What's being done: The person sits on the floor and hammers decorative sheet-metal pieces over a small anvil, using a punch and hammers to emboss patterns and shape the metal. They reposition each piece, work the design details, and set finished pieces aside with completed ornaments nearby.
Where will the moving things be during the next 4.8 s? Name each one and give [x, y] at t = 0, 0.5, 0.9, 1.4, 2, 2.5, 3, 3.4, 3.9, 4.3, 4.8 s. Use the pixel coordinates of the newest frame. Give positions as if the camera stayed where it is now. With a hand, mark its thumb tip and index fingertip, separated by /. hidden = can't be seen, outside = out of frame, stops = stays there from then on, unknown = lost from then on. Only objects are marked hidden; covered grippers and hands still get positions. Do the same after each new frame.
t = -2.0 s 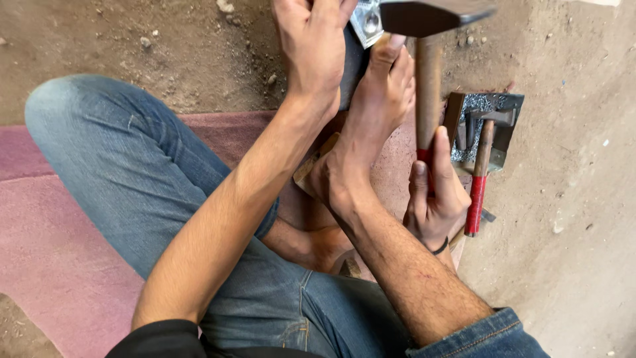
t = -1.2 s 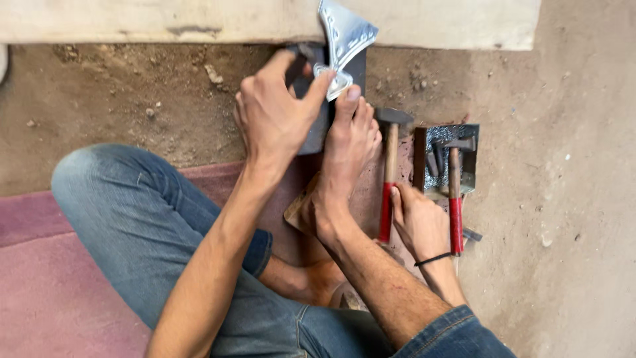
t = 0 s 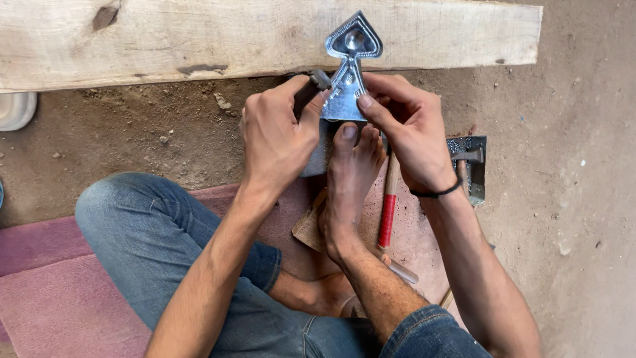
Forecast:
large hammer with red-taped wooden handle: [391, 184] [391, 184] [391, 184] [391, 184] [391, 184] [427, 176] [481, 134] [490, 124] [497, 111] [413, 126] [425, 126]
thick dark steel punch: [310, 87] [303, 75] [292, 99] [293, 88] [327, 68] [346, 68] [339, 62] [333, 59] [318, 42] [341, 68] [340, 66]
spade-shaped sheet-metal ornament: [350, 68] [345, 66] [326, 83] [318, 79] [320, 87] [296, 52] stops
left hand: [324, 89]/[318, 94] [321, 81]/[312, 89] [315, 98]/[299, 110] [321, 96]/[295, 96] [328, 79]/[334, 63] [340, 82]/[344, 61] [336, 77]/[339, 56] [329, 73]/[341, 46] [322, 54]/[328, 33] [327, 79]/[338, 52] [329, 77]/[339, 49]
right hand: [361, 103]/[358, 79] [365, 92]/[367, 71] [341, 107]/[345, 91] [342, 100]/[345, 84] [363, 100]/[370, 80] [422, 186]/[426, 187] [465, 190]/[463, 185] [458, 182]/[454, 185] [484, 187]/[480, 194] [447, 158]/[444, 164] [446, 171]/[441, 178]

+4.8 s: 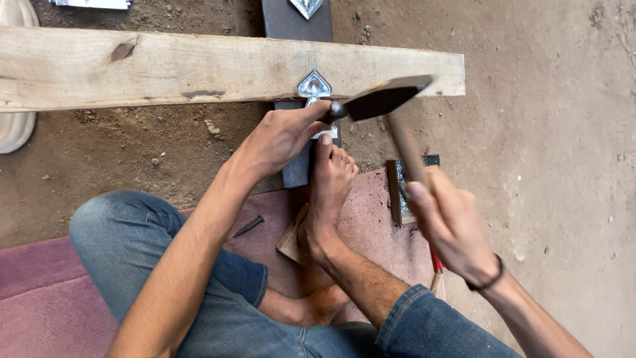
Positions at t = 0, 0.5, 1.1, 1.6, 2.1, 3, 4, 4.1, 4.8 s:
large hammer with red-taped wooden handle: [407, 154] [444, 149] [545, 208] [499, 165] [401, 167] [399, 166] [520, 238] [547, 215] [548, 195]
thick dark steel punch: [331, 113] [328, 110] [327, 110] [333, 119] [331, 124] [328, 121] [322, 104] [326, 108] [326, 109]
right hand: [422, 188]/[417, 196] [456, 196]/[438, 203] [562, 201]/[499, 205] [472, 188]/[440, 190] [425, 199]/[419, 206] [421, 204]/[420, 209] [548, 196]/[503, 228] [557, 214]/[504, 224] [546, 215]/[505, 228]

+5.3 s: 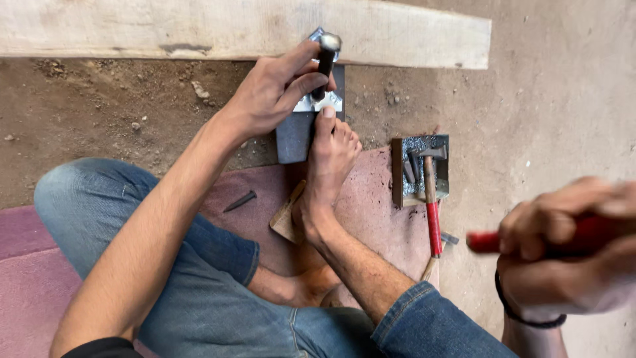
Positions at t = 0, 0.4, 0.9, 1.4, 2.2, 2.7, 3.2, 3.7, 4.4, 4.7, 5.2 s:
large hammer with red-taped wooden handle: [591, 231] [609, 215] [592, 210] [561, 190] [628, 254] [385, 138] [356, 145] [369, 140] [361, 146] [370, 150] [353, 149]
thick dark steel punch: [324, 68] [320, 69] [329, 70] [339, 79] [330, 78] [264, 52] [287, 78] [290, 77] stops
left hand: [322, 78]/[324, 63] [317, 76]/[326, 53] [325, 82]/[328, 62] [326, 91]/[338, 68] [318, 88]/[326, 67] [296, 61]/[287, 55] [296, 86]/[288, 98] [298, 85]/[290, 87] [295, 87]/[289, 91] [296, 87]/[290, 88] [298, 88]/[288, 93]
right hand: [603, 210]/[535, 217] [561, 210]/[512, 199] [480, 185]/[451, 185] [487, 197]/[456, 191] [579, 243]/[519, 211] [385, 168]/[387, 173] [357, 167]/[359, 171] [363, 167]/[367, 170] [358, 171]/[361, 174] [362, 170]/[367, 176] [364, 180]/[365, 182]

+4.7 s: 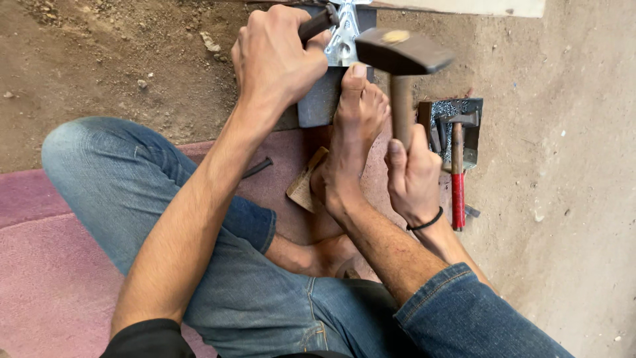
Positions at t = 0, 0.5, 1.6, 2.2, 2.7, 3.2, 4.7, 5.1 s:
large hammer with red-taped wooden handle: [401, 111] [382, 110] [398, 141] stops
thick dark steel punch: [316, 25] [319, 24] [320, 55] outside outside outside outside [258, 139]
spade-shaped sheet-metal ornament: [345, 30] [347, 21] [350, 2] outside outside outside outside outside
left hand: [321, 35]/[313, 37] [323, 37]/[311, 43] [328, 32]/[316, 6] outside outside outside outside [263, 153]/[259, 139]
right hand: [391, 134]/[395, 141] [394, 145]/[393, 148] [381, 16]/outside outside outside outside outside outside

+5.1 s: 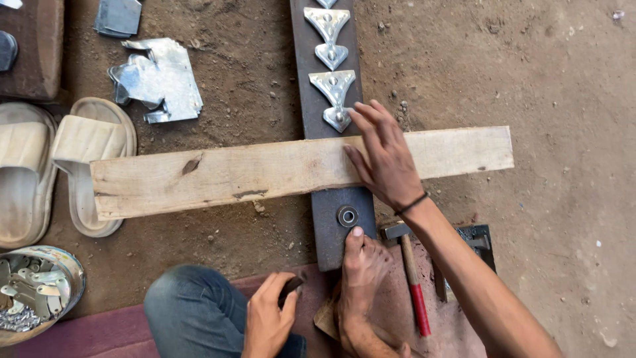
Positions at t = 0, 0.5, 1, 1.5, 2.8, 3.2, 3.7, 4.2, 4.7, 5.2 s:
large hammer with red-taped wooden handle: [412, 273] [412, 273] [412, 273] [409, 252] [371, 114] [418, 81] [421, 24] [400, 16] outside outside
thick dark steel punch: [290, 287] [305, 296] [289, 320] [298, 311] stops
small pointed steel punch: [289, 298] [289, 298] [289, 298] [293, 292] [293, 71] [279, 12] [284, 15] hidden hidden hidden
left hand: [295, 288]/[293, 276] [306, 290]/[299, 274] [294, 272]/[270, 256] [285, 278]/[288, 269] [342, 111]/[293, 84] [330, 22]/[274, 22] [337, 43]/[283, 21] outside outside outside
right hand: [345, 147]/[353, 109] [383, 281]/[397, 259] [373, 263]/[371, 250] [408, 281]/[415, 268] [386, 155]/[380, 166] [425, 142]/[407, 152] [420, 100]/[405, 110] [410, 84]/[395, 98] [405, 48]/[391, 65] [414, 53]/[399, 68]

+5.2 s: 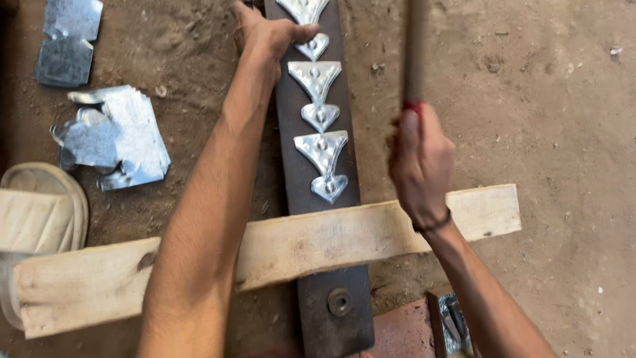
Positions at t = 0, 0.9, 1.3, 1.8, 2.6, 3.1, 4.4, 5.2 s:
large hammer with red-taped wooden handle: [413, 50] [444, 241] [401, 225] [460, 194] [451, 162] outside [450, 78] [388, 63]
small pointed steel punch: hidden [336, 169] [342, 174] [324, 120] [320, 76] [334, 95] [271, 9] hidden
left hand: [309, 27]/outside [337, 180]/[344, 169] [336, 182]/[346, 168] [327, 125]/[333, 114] [324, 90]/[332, 76] [332, 103]/[340, 95] [277, 5]/[284, 6] unknown
right hand: [413, 121]/[394, 130] [449, 312]/[430, 303] [417, 288]/[414, 287] [459, 278]/[438, 275] [453, 241]/[435, 248] [580, 235]/[520, 211] [452, 154]/[435, 168] [394, 126]/[388, 140]

